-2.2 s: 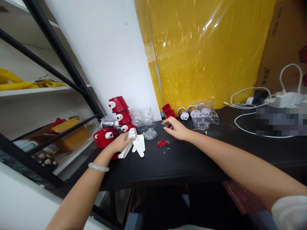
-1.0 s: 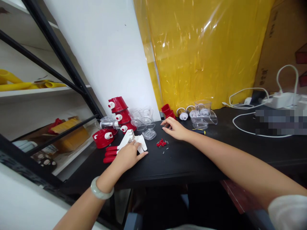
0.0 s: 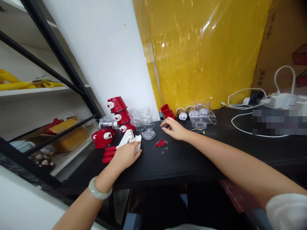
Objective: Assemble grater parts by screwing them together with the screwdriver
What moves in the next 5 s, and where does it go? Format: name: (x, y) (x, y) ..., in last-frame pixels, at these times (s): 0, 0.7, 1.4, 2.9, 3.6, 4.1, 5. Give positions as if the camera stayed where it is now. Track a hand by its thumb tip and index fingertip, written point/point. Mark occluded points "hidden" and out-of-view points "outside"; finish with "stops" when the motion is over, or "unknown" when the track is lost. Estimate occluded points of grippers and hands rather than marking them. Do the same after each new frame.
black and yellow screwdriver: (194, 130) (194, 130) (194, 130) (191, 105) (188, 115) stops
clear plastic grater housing: (203, 114) (203, 114) (174, 122) (152, 119) (156, 123) stops
bunch of flat white plastic covers: (138, 142) (135, 143) (132, 145) (132, 145) hidden hidden hidden
left hand: (140, 150)/(140, 143) (153, 135)/(153, 129) (165, 130)/(162, 114) (156, 125)/(144, 112) (159, 131)/(151, 114) stops
right hand: (163, 129)/(162, 128) (193, 107)/(201, 97) (164, 104)/(167, 109) (202, 106)/(203, 105) (198, 113)/(199, 113) (197, 114)/(198, 113) (201, 98)/(205, 103)

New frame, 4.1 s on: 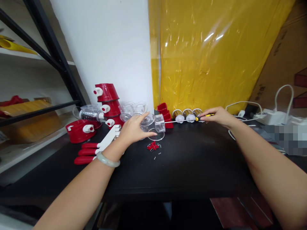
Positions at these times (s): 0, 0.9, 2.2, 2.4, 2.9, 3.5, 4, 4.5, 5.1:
right hand: (200, 119)/(199, 118) (205, 103)/(208, 109) (215, 102)/(210, 104) (210, 102)/(206, 108) (209, 102)/(206, 109) (209, 105)/(209, 106) (209, 106)/(210, 104) (210, 106)/(210, 105) (214, 101)/(209, 106)

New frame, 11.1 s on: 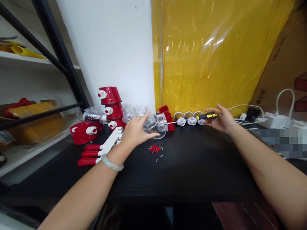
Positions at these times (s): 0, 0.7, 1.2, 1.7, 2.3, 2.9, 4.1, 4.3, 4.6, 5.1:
black and yellow screwdriver: (191, 119) (190, 120) (190, 119) (191, 117) (190, 118) (190, 118) (193, 122) (194, 125) (194, 118) (194, 115)
left hand: (158, 134)/(150, 113) (158, 134)/(151, 113) (158, 134)/(150, 113) (158, 134)/(150, 113) (158, 134)/(150, 112) (159, 135)/(151, 113) (157, 126)/(166, 111) (156, 132)/(158, 110) (158, 135)/(155, 114) (162, 136)/(155, 116)
right hand: (212, 106)/(208, 111) (207, 111)/(207, 113) (208, 112)/(208, 112) (210, 111)/(210, 110) (211, 108)/(208, 111) (208, 108)/(209, 111) (212, 106)/(212, 110) (210, 109)/(211, 113) (214, 107)/(215, 112) (218, 104)/(218, 110)

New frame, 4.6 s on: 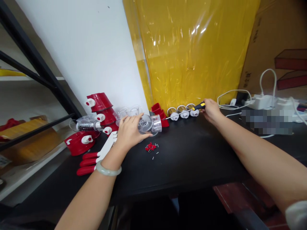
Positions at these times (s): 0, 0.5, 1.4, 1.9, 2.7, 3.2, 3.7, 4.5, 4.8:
right hand: (202, 99)/(203, 103) (205, 95)/(206, 101) (200, 96)/(201, 104) (199, 96)/(199, 105) (196, 99)/(196, 105) (198, 98)/(197, 105) (198, 98)/(198, 104) (201, 96)/(199, 104) (201, 100)/(199, 102)

